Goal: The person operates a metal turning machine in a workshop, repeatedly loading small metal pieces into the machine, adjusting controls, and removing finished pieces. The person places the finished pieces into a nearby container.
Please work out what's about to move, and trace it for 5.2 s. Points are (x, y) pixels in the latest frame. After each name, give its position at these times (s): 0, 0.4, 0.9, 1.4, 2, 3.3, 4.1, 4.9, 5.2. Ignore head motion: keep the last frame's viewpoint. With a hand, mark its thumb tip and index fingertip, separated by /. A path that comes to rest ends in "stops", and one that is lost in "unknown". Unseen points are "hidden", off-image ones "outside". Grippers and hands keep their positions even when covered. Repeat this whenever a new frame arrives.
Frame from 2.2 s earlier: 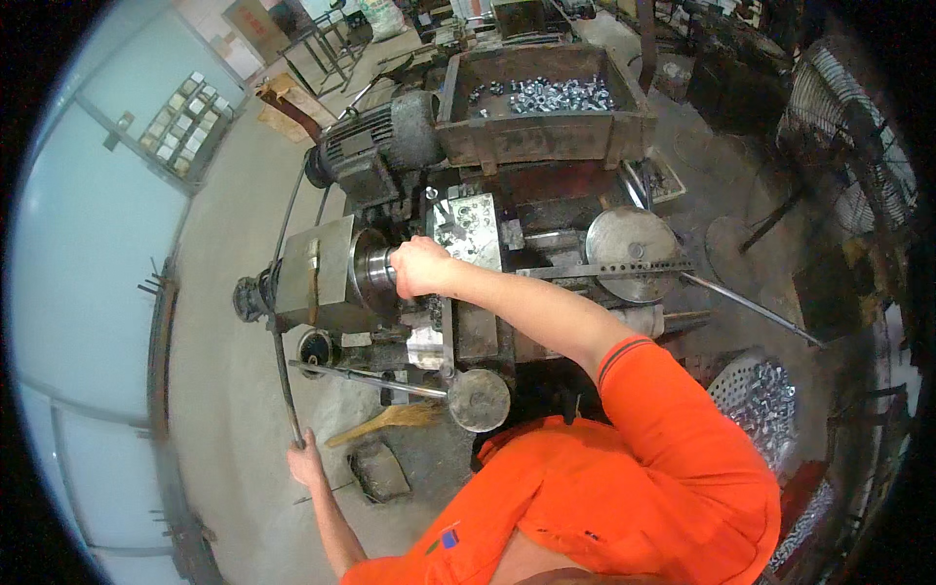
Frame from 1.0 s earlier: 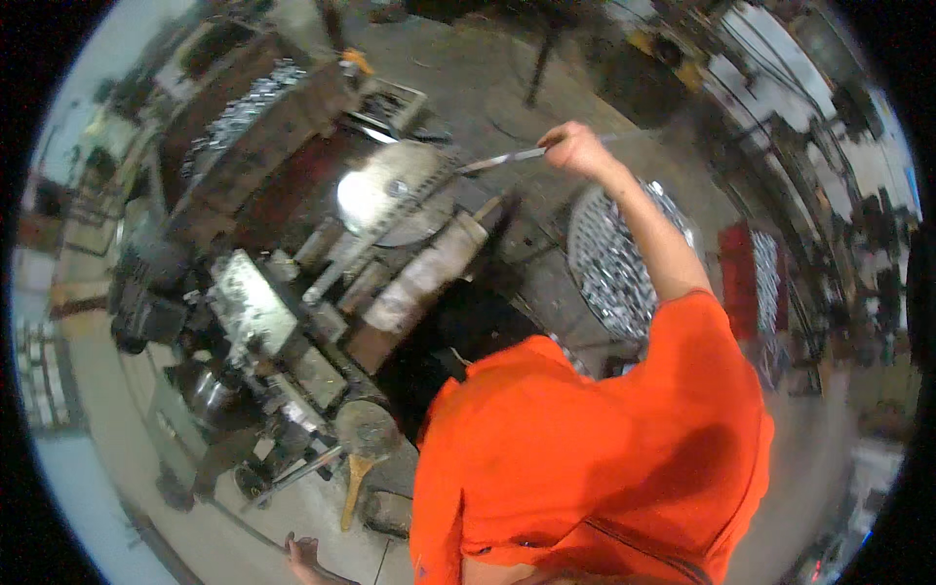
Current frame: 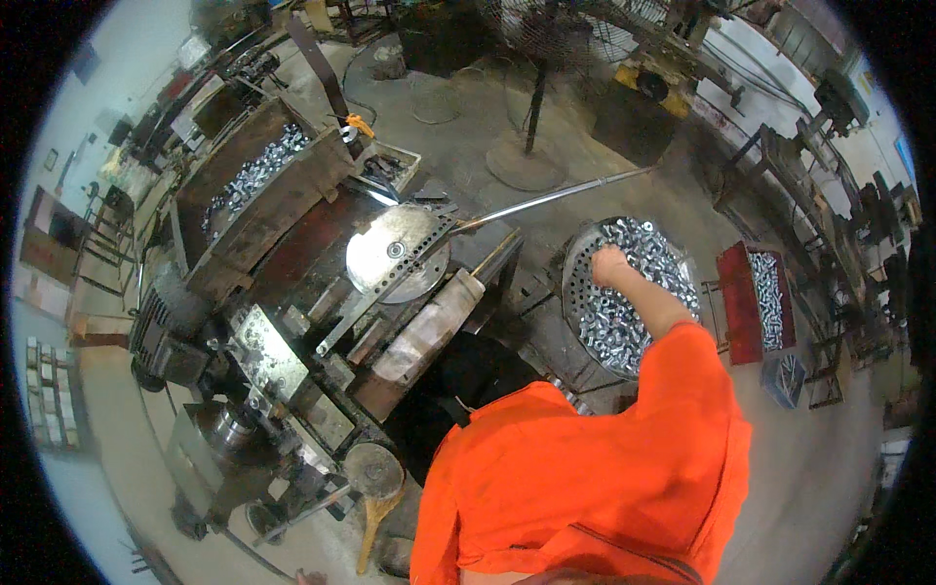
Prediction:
long steel clamping lever: (263, 562) (277, 570) (304, 581) (302, 574) outside outside stops
steel feed lever on large disc: (556, 195) (556, 195) (556, 195) (556, 195) (556, 195) (560, 198) (526, 299) (545, 195) (542, 199)
shiny tool block carriage: (269, 354) (269, 354) (269, 354) (269, 354) (269, 354) (297, 330) (270, 358) (273, 354) (271, 351)
small shiny metal piece: hidden (545, 227) (266, 363) (259, 386) (265, 380) (256, 399) stops
left hand: (301, 574)/(301, 569) (301, 572)/(304, 569) outside outside outside (289, 534)/(295, 534) (280, 516)/(290, 518) (290, 528)/(302, 523) (341, 504)/(339, 512)
right hand: (597, 276)/(601, 266) (554, 243)/(544, 240) (291, 394)/(267, 392) (266, 406)/(259, 393) (254, 407)/(255, 392) (571, 208)/(577, 197) (564, 330)/(561, 328) (528, 228)/(521, 193) (531, 293)/(524, 272)

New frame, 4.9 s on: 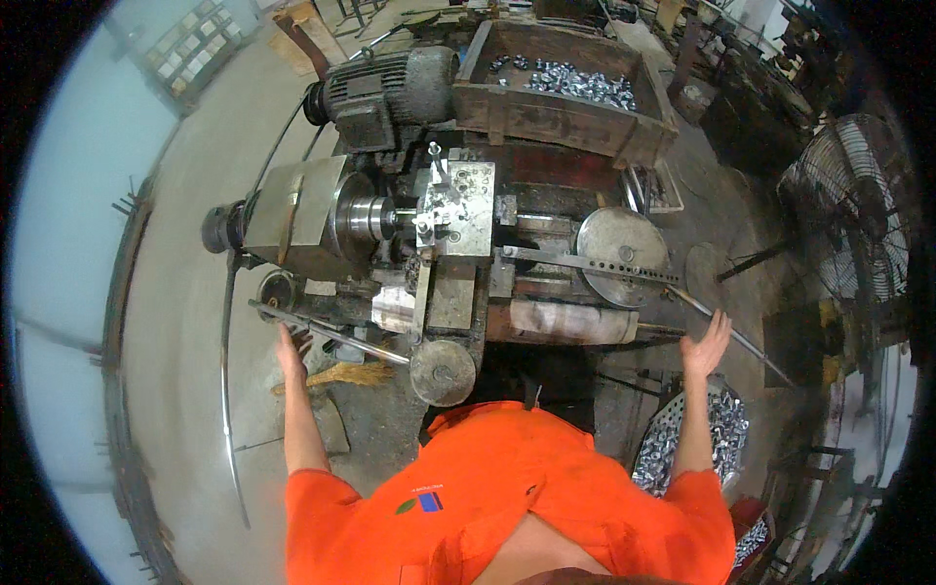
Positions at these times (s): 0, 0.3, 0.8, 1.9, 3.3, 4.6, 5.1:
long steel clamping lever: (225, 373) (225, 373) (225, 373) (223, 356) (245, 327) (246, 343) (255, 371)
small shiny metal piece: hidden hidden hidden hidden hidden (596, 257) (402, 215)
left hand: (287, 322)/(299, 328) (342, 348)/(331, 350) (351, 351)/(339, 347) (221, 373)/(226, 387) (251, 371)/(250, 365) (264, 370)/(261, 368) (279, 408)/(267, 408)
right hand: (694, 336)/(716, 311) (649, 376)/(659, 358) (654, 337)/(655, 322) (393, 242)/(396, 227) (724, 369)/(726, 362) (613, 301)/(594, 270) (418, 233)/(417, 225)

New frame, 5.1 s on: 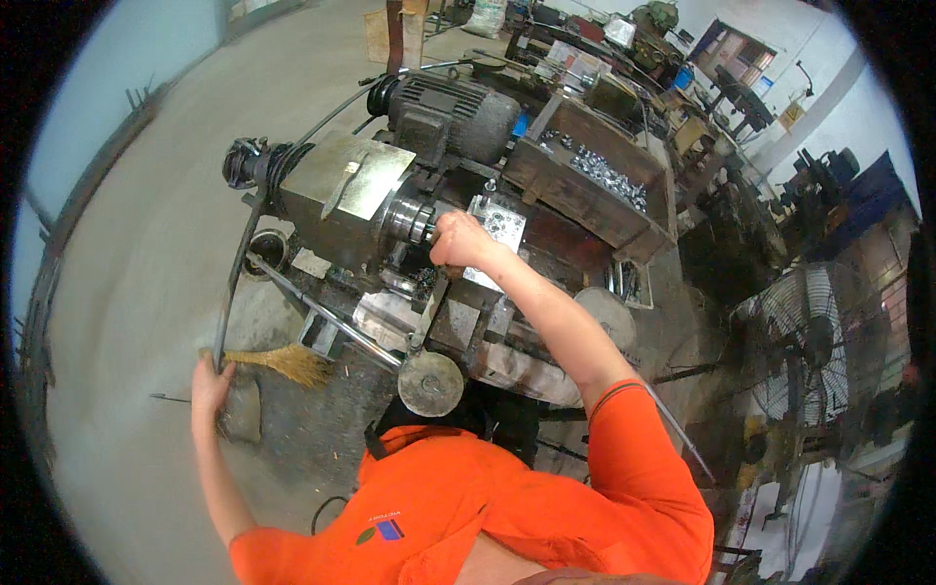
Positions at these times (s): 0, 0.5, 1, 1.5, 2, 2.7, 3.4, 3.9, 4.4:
long steel clamping lever: (224, 319) (222, 314) (176, 289) (190, 312) stops
steel feed lever on large disc: (677, 427) (677, 427) (677, 427) (677, 427) (664, 421) (595, 441) (678, 416) stops
shiny tool block carriage: (496, 237) (496, 237) (496, 237) (496, 237) (474, 245) (468, 241) (482, 243) stops
left hand: (231, 368)/(216, 363) (218, 363)/(207, 362) (164, 311)/(160, 310) (299, 340)/(295, 330) (262, 288)/(260, 291) (278, 272)/(277, 283) (271, 275)/(277, 285) (303, 336)/(293, 338) (304, 344)/(294, 339)
right hand: (443, 251)/(441, 244) (431, 241)/(438, 239) (447, 244)/(448, 237) (632, 365)/(629, 358) (658, 441)/(669, 434) (574, 481)/(575, 474) (648, 407)/(670, 394) (575, 434)/(584, 421) (597, 363)/(600, 344)

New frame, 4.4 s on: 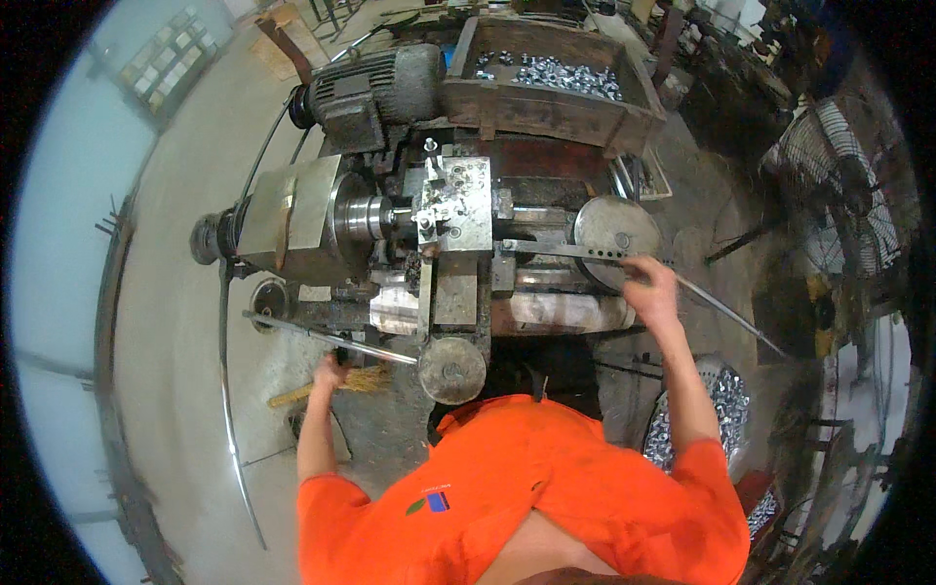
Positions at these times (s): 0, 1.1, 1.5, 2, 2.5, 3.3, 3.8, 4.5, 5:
long steel clamping lever: (225, 389) (210, 372) (240, 374) (244, 351) (238, 340) (224, 329) (234, 356) (249, 361) (255, 390)
small shiny metal piece: (388, 218) (381, 218) (373, 219) (459, 141) hidden hidden hidden hidden hidden
small shiny metal piece: hidden hidden hidden hidden hidden hidden hidden (567, 240) (407, 207)
left hand: (344, 364)/(333, 362) (218, 395)/(219, 407) (259, 404)/(251, 414) (265, 380)/(264, 377) (254, 361)/(252, 359) (239, 367)/(242, 364) (252, 371)/(258, 371) (264, 373)/(257, 374) (281, 429)/(269, 428)
right hand: (624, 284)/(621, 261) (395, 240)/(396, 227) (389, 241)/(389, 231) (467, 155)/(471, 148) (586, 190)/(574, 163) (690, 390)/(697, 388) (681, 389)/(685, 392) (594, 276)/(571, 259) (412, 230)/(409, 223)

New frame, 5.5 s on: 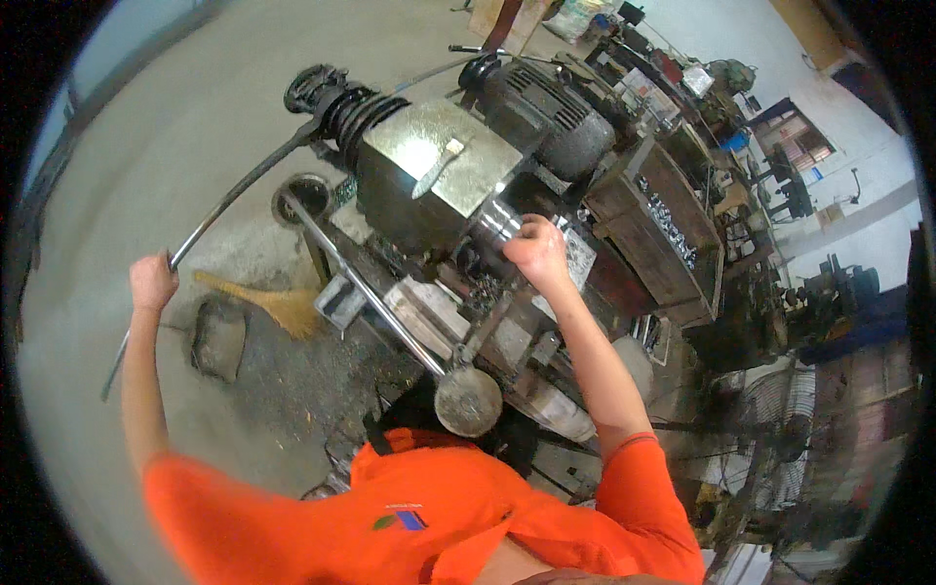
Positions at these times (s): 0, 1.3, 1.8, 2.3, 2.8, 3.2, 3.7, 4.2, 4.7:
long steel clamping lever: (196, 235) (205, 240) (205, 240) (205, 240) (205, 240) (205, 240) (205, 240) (204, 225) (242, 219)
steel feed lever on large disc: hidden (640, 474) (580, 480) (597, 481) (654, 473) stops
shiny tool block carriage: (573, 260) (514, 253) (552, 265) (553, 265) (564, 267) stops
small shiny metal piece: (524, 234) (495, 231) (495, 231) (495, 231) (495, 231) (495, 231) (495, 231) (487, 222) (484, 220)
left hand: (174, 268)/(168, 265) (300, 239)/(295, 238) (321, 219)/(311, 222) (313, 221)/(305, 234) (301, 242)/(296, 251) (339, 298)/(325, 294) (318, 295)/(308, 284) (200, 245)/(179, 239) (233, 266)/(215, 265)
right hand: (512, 247)/(525, 248) (629, 486)/(639, 484) (557, 507)/(556, 507) (581, 505)/(591, 497) (612, 466)/(644, 455) (566, 471)/(575, 461) (611, 380)/(619, 361) (491, 254)/(496, 245) (486, 255)/(491, 243)

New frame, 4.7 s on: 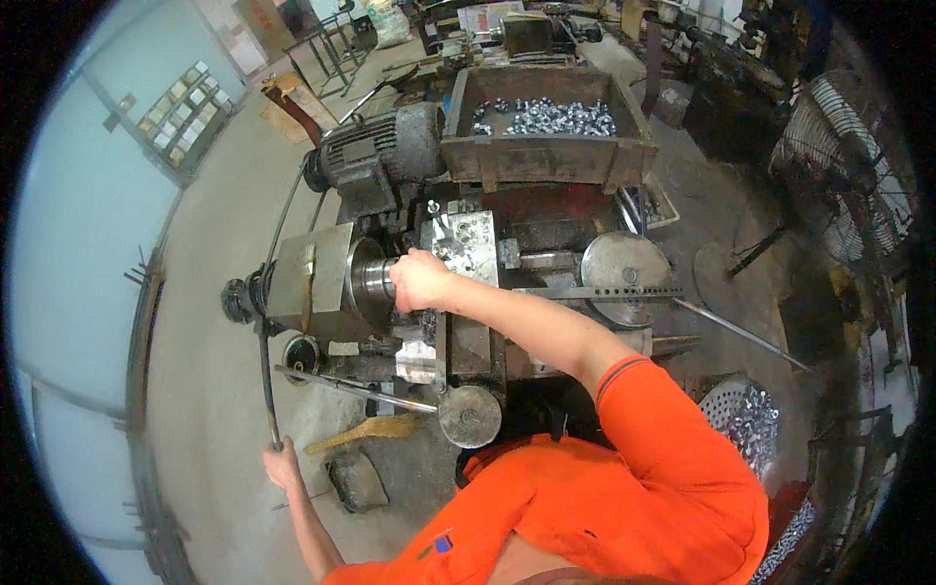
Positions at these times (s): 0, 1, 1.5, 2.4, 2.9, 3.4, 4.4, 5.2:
long steel clamping lever: (271, 409) (274, 385) (263, 385) (275, 393) (283, 425) (284, 425) (261, 438) (261, 438)
steel feed lever on large disc: (741, 332) (741, 332) (741, 332) (741, 332) (741, 332) (741, 332) (741, 332) (706, 364)
small shiny metal piece: hidden hidden hidden (729, 393) (411, 275) (408, 269) (406, 277) (406, 277)
left hand: (291, 439)/(282, 447) (283, 413)/(285, 415) (273, 404)/(278, 406) (286, 413)/(287, 416) (305, 447)/(289, 444) (309, 455)/(299, 459) (378, 408)/(366, 401) (311, 370)/(316, 380)
right hand: (410, 301)/(409, 288) (655, 256)/(647, 232) (723, 431)/(730, 429) (725, 403)/(726, 403) (442, 296)/(433, 283) (418, 285)/(422, 277) (629, 288)/(620, 274) (717, 398)/(724, 396)

